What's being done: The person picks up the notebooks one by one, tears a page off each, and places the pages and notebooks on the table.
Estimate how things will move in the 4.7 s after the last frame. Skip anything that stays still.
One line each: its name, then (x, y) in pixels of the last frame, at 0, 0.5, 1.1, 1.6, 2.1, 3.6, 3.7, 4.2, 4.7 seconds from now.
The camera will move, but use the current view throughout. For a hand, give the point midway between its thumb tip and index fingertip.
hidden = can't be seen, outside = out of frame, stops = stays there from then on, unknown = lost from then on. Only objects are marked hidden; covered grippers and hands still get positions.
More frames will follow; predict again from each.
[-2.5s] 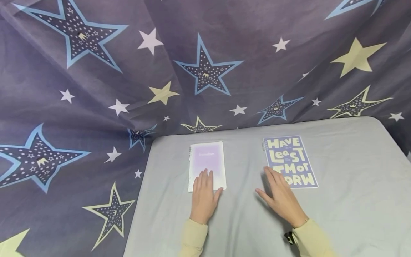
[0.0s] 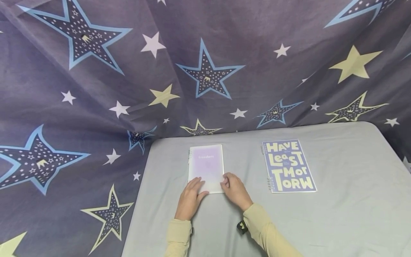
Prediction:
light purple spiral notebook: (206, 168) (205, 168) (206, 168) (206, 167) (205, 168) (195, 167) (194, 167) (189, 168) (189, 169)
left hand: (201, 185) (199, 185) (198, 183) (197, 182) (195, 182) (174, 175) (171, 175) (155, 177) (151, 185)
right hand: (218, 179) (215, 177) (210, 175) (212, 175) (210, 173) (181, 176) (179, 178) (181, 192) (183, 197)

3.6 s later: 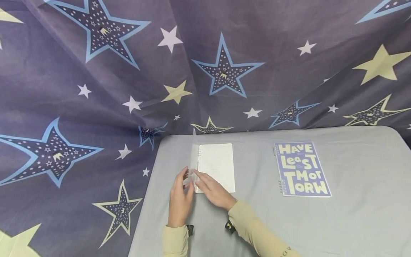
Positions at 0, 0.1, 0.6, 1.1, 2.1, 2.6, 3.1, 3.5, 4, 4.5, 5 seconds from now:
left hand: (185, 174) (182, 173) (166, 175) (160, 182) (177, 174) (200, 174) (200, 176) (200, 178) (202, 181) (202, 181) (199, 174)
right hand: (192, 175) (189, 177) (190, 190) (192, 195) (195, 188) (210, 167) (214, 156) (218, 152) (222, 152) stops

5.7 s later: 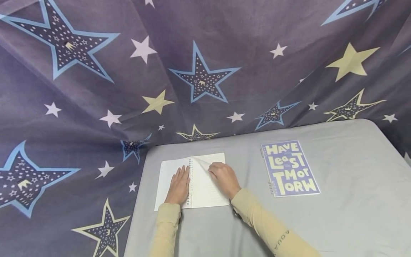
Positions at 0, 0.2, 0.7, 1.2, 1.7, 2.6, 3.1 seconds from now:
white notebook page: (206, 181) (205, 181) (204, 180) (203, 182) (199, 193) (199, 205) (196, 217)
left hand: (184, 172) (184, 171) (184, 171) (183, 173) (186, 172) (181, 184) unknown
right hand: (204, 171) (201, 175) (198, 183) (196, 190) (193, 206) (197, 220) (193, 240)

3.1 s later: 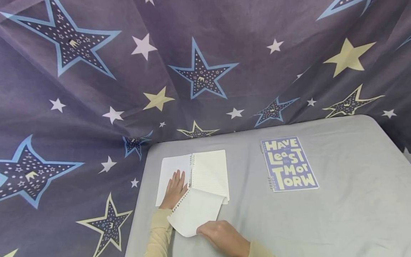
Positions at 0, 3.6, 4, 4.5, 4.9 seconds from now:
white notebook page: (196, 211) (198, 228) (211, 217) (230, 200) (241, 192)
right hand: (194, 233) (201, 209) (217, 191) (237, 178) (248, 171)

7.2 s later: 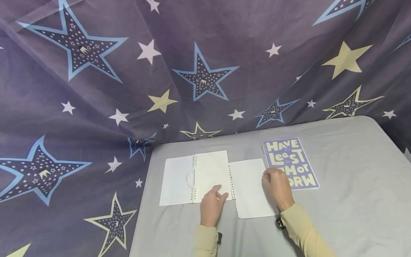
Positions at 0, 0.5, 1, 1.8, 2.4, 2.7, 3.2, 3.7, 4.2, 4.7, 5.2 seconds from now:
left hand: (218, 189) (183, 188) (157, 191) (159, 194) (157, 194) (156, 196) (151, 195) (148, 192) (151, 190) (154, 188) (167, 191)
right hand: (258, 175) (230, 180) (203, 191) (185, 198) (184, 195) (183, 196) (180, 199) (176, 197) (169, 196) (172, 192) (174, 186)

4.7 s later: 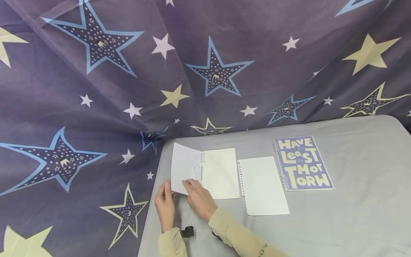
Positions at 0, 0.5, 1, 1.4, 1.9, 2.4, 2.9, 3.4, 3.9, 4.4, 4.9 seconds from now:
light purple spiral notebook: (205, 173) (210, 172) (215, 174) (217, 172) (218, 171) (219, 172) stops
left hand: (165, 181) (177, 185) (192, 184) (199, 184) (207, 185) (210, 186) (215, 187) (216, 186) (239, 184) (255, 197) (264, 186)
right hand: (182, 186) (185, 181) (194, 177) (206, 178) (220, 181) (228, 185) (230, 190) (228, 190) (244, 176) (287, 172) (315, 174)

